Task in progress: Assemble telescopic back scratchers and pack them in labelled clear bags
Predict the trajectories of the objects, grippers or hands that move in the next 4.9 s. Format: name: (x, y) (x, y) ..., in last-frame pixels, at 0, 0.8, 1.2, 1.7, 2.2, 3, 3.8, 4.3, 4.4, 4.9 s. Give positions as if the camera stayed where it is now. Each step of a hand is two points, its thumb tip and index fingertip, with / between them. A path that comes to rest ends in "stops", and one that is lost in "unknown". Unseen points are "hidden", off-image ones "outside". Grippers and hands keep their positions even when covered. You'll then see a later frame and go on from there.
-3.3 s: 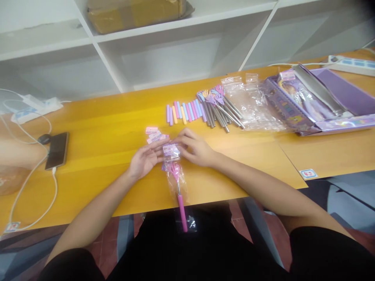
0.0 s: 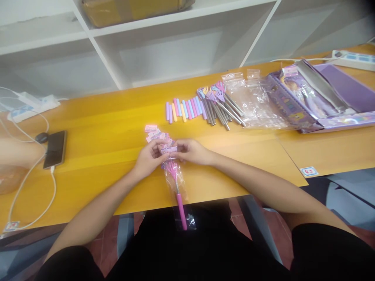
pink back scratcher in labelled clear bag: (178, 188) (178, 185) (173, 177) (190, 156) (308, 92) stops
purple handle grip: (168, 112) (168, 112) (168, 112) (168, 112) (168, 112) (168, 112) (165, 112) (162, 108) (159, 107) (150, 140)
telescopic metal scratcher with purple claw: hidden hidden hidden hidden hidden (225, 100) (230, 98) (244, 88) (250, 80) (197, 118)
left hand: (172, 155)/(167, 145) (167, 154)/(166, 145) (160, 146)/(154, 141) (156, 142)/(154, 138) (162, 149)/(162, 143) (160, 150)/(161, 147) (163, 112)/(162, 111) (163, 113)/(161, 109) (161, 114)/(160, 112) (153, 140)/(156, 139)
right hand: (168, 157)/(173, 154) (173, 154)/(175, 152) (169, 173)/(180, 169) (193, 166)/(196, 164) (304, 76)/(312, 71) (229, 108)/(230, 109) (233, 104)/(233, 109) (243, 96)/(243, 101) (247, 92)/(247, 98) (195, 110)/(193, 118)

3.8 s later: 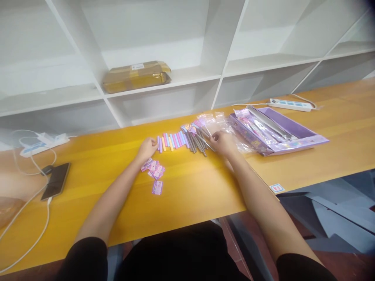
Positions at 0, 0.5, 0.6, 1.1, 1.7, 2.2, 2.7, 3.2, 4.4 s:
purple handle grip: (158, 144) (156, 141) (153, 141) (144, 168) (147, 174) (147, 175) (146, 176) (143, 174) (138, 173)
telescopic metal scratcher with purple claw: (207, 133) (213, 127) (214, 122) (179, 149) (178, 160) (177, 162) (176, 165) (174, 159) (166, 159)
left hand: (156, 144)/(155, 143) (157, 145)/(155, 142) (154, 146)/(154, 145) (147, 168)/(149, 167) (147, 173)/(151, 173) (146, 175)/(150, 175) (149, 177)/(150, 175) (149, 174)/(148, 171) (145, 171)/(145, 171)
right hand: (210, 137)/(211, 140) (213, 132)/(215, 135) (214, 129)/(215, 133) (176, 144)/(176, 149) (178, 154)/(180, 160) (178, 156)/(179, 162) (176, 158)/(177, 164) (181, 148)/(176, 152) (180, 147)/(180, 150)

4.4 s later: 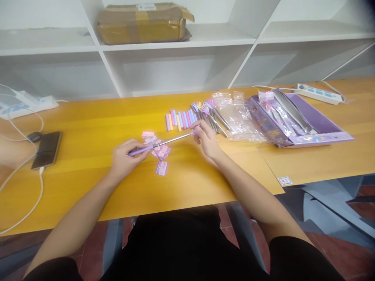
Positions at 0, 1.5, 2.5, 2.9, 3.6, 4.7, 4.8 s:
purple handle grip: (141, 151) (143, 152) (148, 158) (150, 161) (149, 162) (133, 156) (133, 158)
telescopic metal scratcher with purple claw: (175, 139) (173, 143) (172, 152) (173, 154) (173, 154) (158, 155) (158, 156)
left hand: (150, 149)/(148, 149) (151, 152)/(150, 151) (159, 158)/(157, 157) (161, 160)/(158, 161) (160, 160)/(158, 158) (147, 158)/(152, 156) (146, 159)/(151, 157)
right hand: (194, 126)/(192, 130) (186, 134)/(186, 137) (178, 143)/(184, 149) (179, 145)/(184, 151) unknown

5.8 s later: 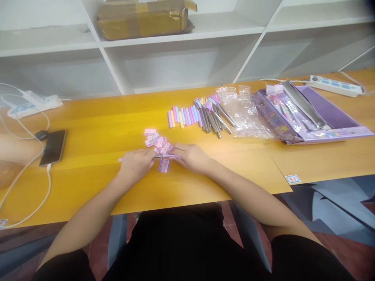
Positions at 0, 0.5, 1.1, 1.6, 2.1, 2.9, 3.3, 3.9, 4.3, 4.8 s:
purple handle grip: (133, 158) (129, 154) (113, 140) (89, 135) (92, 135) (99, 139) (102, 140) (102, 139) (97, 139) (112, 142)
telescopic metal scratcher with purple claw: (159, 157) (160, 151) (160, 133) (166, 124) (174, 124) (178, 126) (180, 128) (181, 127) (178, 127) (174, 132)
left hand: (149, 155)/(148, 159) (145, 150)/(144, 155) (122, 142)/(126, 146) (99, 135)/(101, 141) (101, 134)/(101, 139) (105, 136)/(98, 145) (107, 137)/(100, 145) (110, 137)/(105, 137) (110, 138)/(108, 137) (125, 141)/(122, 141)
right hand: (169, 158)/(166, 154) (174, 150)/(171, 147) (192, 128)/(189, 126) (233, 113)/(226, 114) (248, 118)/(240, 114) (244, 118)/(241, 115) (245, 116)/(245, 117) (247, 116)/(245, 116) (251, 118)/(245, 112) (231, 124)/(225, 118)

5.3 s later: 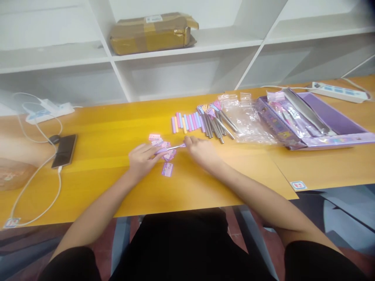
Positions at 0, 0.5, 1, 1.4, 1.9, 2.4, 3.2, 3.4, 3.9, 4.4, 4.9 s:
purple handle grip: (154, 153) (150, 154) (150, 155) (144, 155) (143, 157) (140, 153) (101, 135) (94, 135) (105, 135) (102, 131) (109, 135)
telescopic metal scratcher with purple claw: (176, 148) (173, 149) (172, 151) (169, 151) (168, 155) (166, 150) (169, 125) (171, 123) (176, 125) stops
left hand: (165, 152)/(162, 151) (160, 153)/(160, 151) (160, 155)/(160, 152) (159, 155)/(162, 152) (162, 155)/(162, 155) (160, 151)/(161, 149) (117, 132)/(119, 135) (111, 130)/(113, 133) (119, 133)/(121, 136) (119, 131)/(120, 133) (123, 133)/(124, 135)
right hand: (192, 144)/(188, 145) (181, 149)/(183, 144) (182, 150)/(179, 147) (180, 151)/(178, 151) (177, 155)/(174, 153) (182, 146)/(177, 146) (228, 117)/(221, 119) (244, 114)/(235, 117) (243, 121)/(234, 118) (246, 120)/(237, 117) (239, 120)/(233, 115)

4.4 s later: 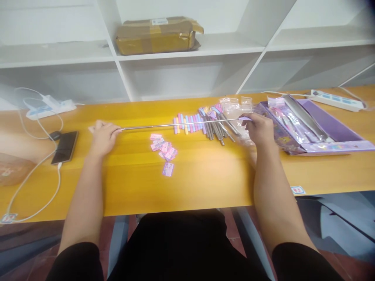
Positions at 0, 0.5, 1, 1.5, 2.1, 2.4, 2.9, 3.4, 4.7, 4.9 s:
purple handle grip: (103, 130) (110, 134) (111, 136) (112, 137) (112, 136) (112, 137) (112, 137) (117, 140) (147, 153) (146, 145)
telescopic metal scratcher with purple claw: (178, 125) (179, 126) (178, 127) (179, 128) (179, 128) (180, 128) (180, 129) (178, 130) (167, 151) (166, 142)
left hand: (120, 130)/(121, 132) (124, 132)/(125, 134) (125, 134)/(127, 135) (127, 135)/(129, 136) (127, 135)/(128, 135) (128, 136)/(129, 136) (129, 136)/(129, 137) (134, 138)/(136, 138) (162, 152)/(162, 152) (161, 143)/(162, 144)
right hand: (246, 123)/(238, 120) (239, 123)/(234, 118) (237, 124)/(232, 120) (237, 125)/(232, 120) (239, 124)/(233, 119) (240, 124)/(234, 119) (238, 125)/(232, 120) (228, 126)/(221, 121) (182, 150)/(180, 149) (176, 143)/(178, 142)

